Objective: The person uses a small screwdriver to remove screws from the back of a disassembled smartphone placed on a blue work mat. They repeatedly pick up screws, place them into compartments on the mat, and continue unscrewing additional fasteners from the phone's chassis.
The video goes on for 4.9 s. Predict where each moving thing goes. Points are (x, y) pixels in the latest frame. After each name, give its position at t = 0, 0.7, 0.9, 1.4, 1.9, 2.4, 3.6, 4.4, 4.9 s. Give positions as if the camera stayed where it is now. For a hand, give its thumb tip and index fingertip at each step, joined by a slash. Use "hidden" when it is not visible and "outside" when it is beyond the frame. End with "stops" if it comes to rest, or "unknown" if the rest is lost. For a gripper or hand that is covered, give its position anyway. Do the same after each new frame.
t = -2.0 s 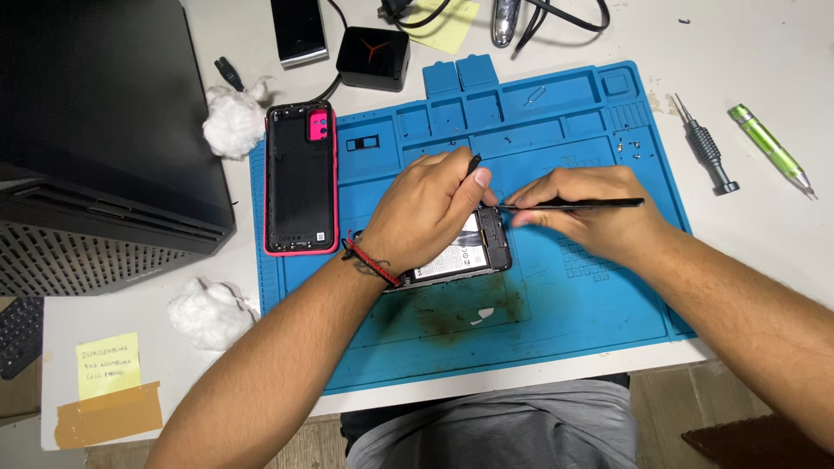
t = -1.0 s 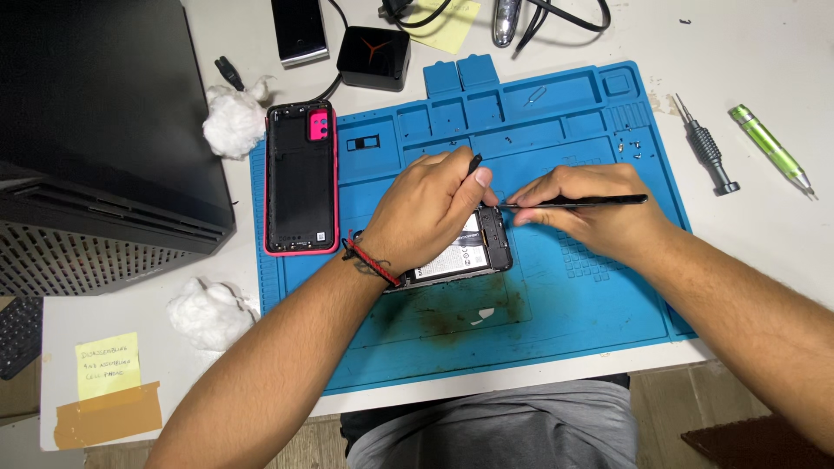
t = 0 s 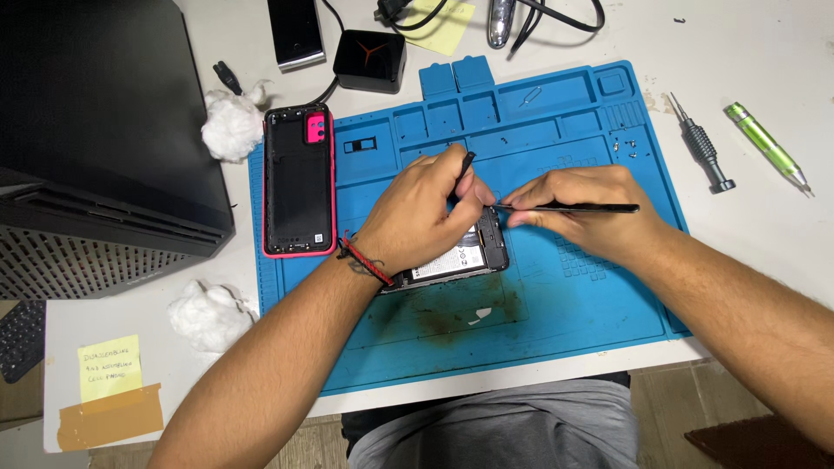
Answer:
left hand: (483, 192)/(467, 197) (466, 196)/(459, 192) (465, 197)/(461, 192) (466, 196)/(461, 191) (466, 194)/(460, 192) (466, 196)/(462, 193) (468, 196)/(461, 192) (460, 197)/(457, 190) (460, 196)/(458, 189)

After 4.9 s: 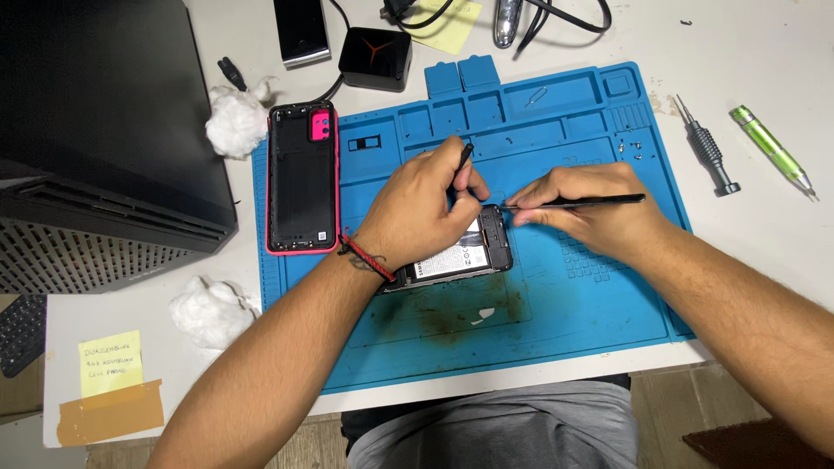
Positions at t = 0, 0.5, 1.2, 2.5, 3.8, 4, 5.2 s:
black tweezers: (573, 202) (569, 198) (569, 196) (556, 185) (553, 167) stops
left hand: (465, 196)/(464, 188) (467, 198)/(467, 190) (467, 199)/(467, 192) (469, 200)/(467, 193) (478, 204)/(467, 192) stops
right hand: (511, 218)/(520, 209) (509, 214)/(517, 210) (512, 213)/(519, 202) (505, 210)/(510, 205) (502, 198)/(504, 186) (503, 204)/(506, 190) (505, 200)/(509, 192)

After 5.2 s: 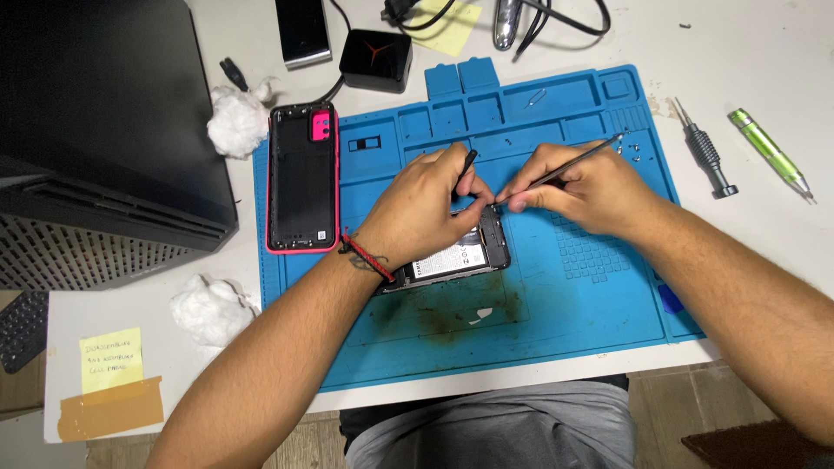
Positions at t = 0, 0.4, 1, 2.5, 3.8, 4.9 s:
black tweezers: (558, 171) (557, 176) (561, 192) (633, 111) (631, 121) (631, 121)
small black-handled screwdriver: (465, 168) (465, 169) (468, 172) (450, 141) (350, 97) (413, 135)
left hand: (480, 206)/(469, 192) (480, 206)/(470, 194) (482, 206)/(470, 195) (450, 155)/(440, 169) (352, 107)/(381, 117) (479, 167)/(438, 151)
right hand: (504, 200)/(509, 193) (503, 205)/(506, 194) (505, 211)/(515, 202) (632, 128)/(655, 106) (452, 122)/(456, 115) (492, 163)/(499, 155)

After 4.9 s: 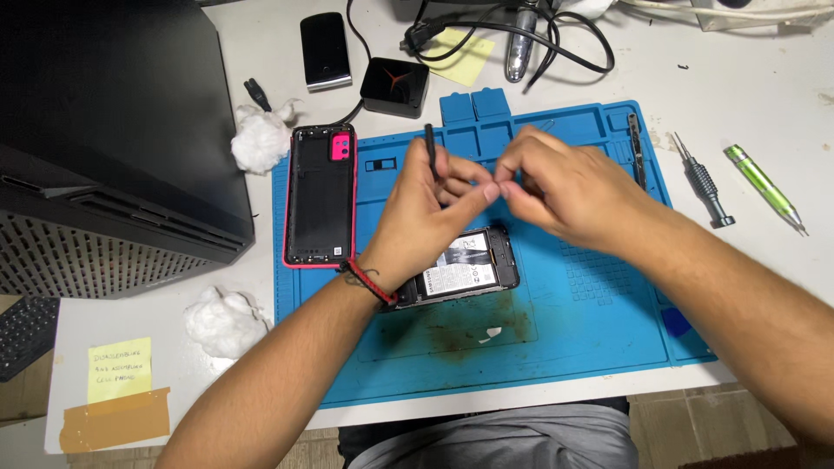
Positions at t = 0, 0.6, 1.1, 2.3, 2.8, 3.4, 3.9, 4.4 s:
small black-handled screwdriver: (431, 156) (429, 161) (437, 161) (466, 178) (467, 180) hidden hidden hidden
left hand: (493, 188)/(454, 173) (495, 191)/(447, 173) (498, 196)/(455, 177) (473, 220)/(468, 202) (471, 223)/(467, 205) (511, 205)/(505, 214) (515, 213)/(517, 207) (514, 212)/(515, 207)
right hand: (505, 185)/(512, 179) (510, 179)/(507, 184) (516, 192)/(513, 193) (512, 227)/(513, 222) (522, 230)/(525, 230) (520, 191)/(507, 183) (522, 194)/(517, 184) (520, 192)/(516, 187)

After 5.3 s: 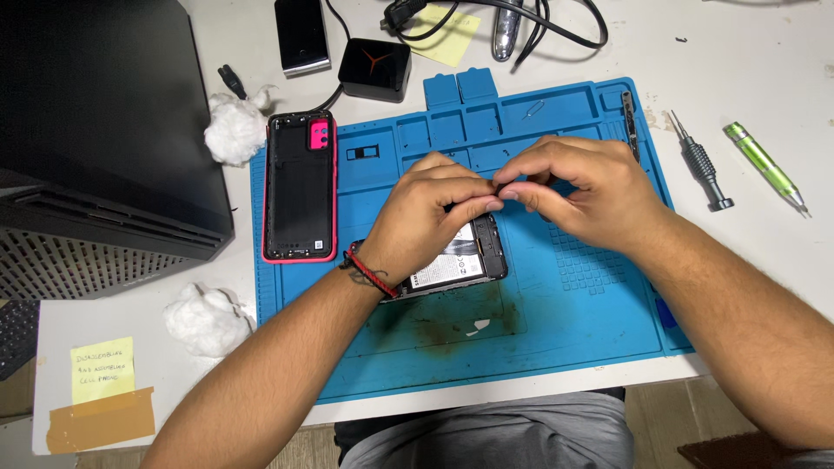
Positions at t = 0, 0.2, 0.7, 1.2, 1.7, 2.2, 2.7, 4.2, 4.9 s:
opened smartphone with exposed battery: (433, 258) (433, 258) (433, 258) (433, 258) (433, 258) (433, 258) (433, 258) (447, 269) (437, 270)
left hand: (498, 202)/(501, 197) (498, 203)/(503, 196) (498, 205)/(500, 194) (499, 204)/(496, 195) (496, 205)/(496, 200) (497, 203)/(493, 195) (498, 217)/(499, 193) (469, 317)/(489, 236) (443, 206)/(413, 222)
right hand: (505, 183)/(499, 177) (504, 182)/(498, 177) (507, 182)/(497, 180) (508, 180)/(495, 179) (508, 181)/(498, 183) (489, 186)/(498, 177) (486, 190)/(497, 186) (559, 187)/(543, 176) (521, 154)/(526, 150)

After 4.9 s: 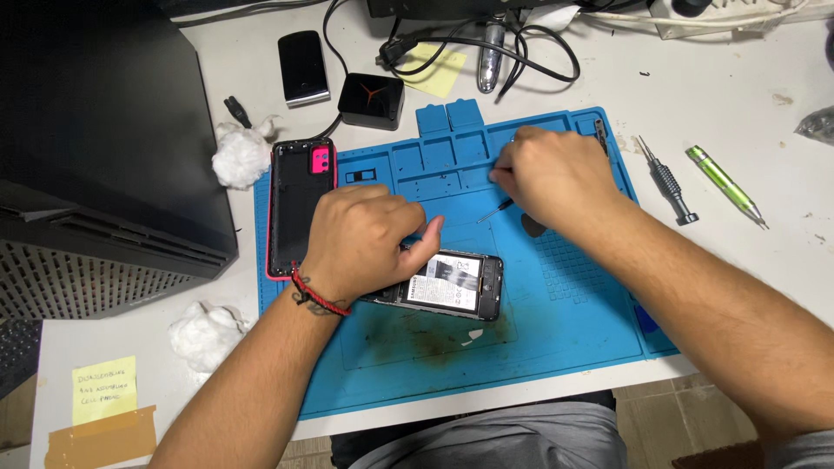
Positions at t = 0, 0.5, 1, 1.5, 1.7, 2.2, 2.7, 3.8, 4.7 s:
left hand: (436, 221)/(410, 237) (453, 237)/(425, 243) (464, 317)/(452, 259) (468, 327)/(455, 266) (468, 327)/(457, 265) (468, 328)/(458, 264) stops
right hand: (506, 174)/(511, 171) (505, 165)/(516, 166) (508, 244)/(509, 245) (492, 251)/(500, 253) (495, 251)/(501, 255) (493, 256)/(497, 256) (495, 251)/(496, 254) (495, 257)/(489, 254) (493, 260)/(489, 257)

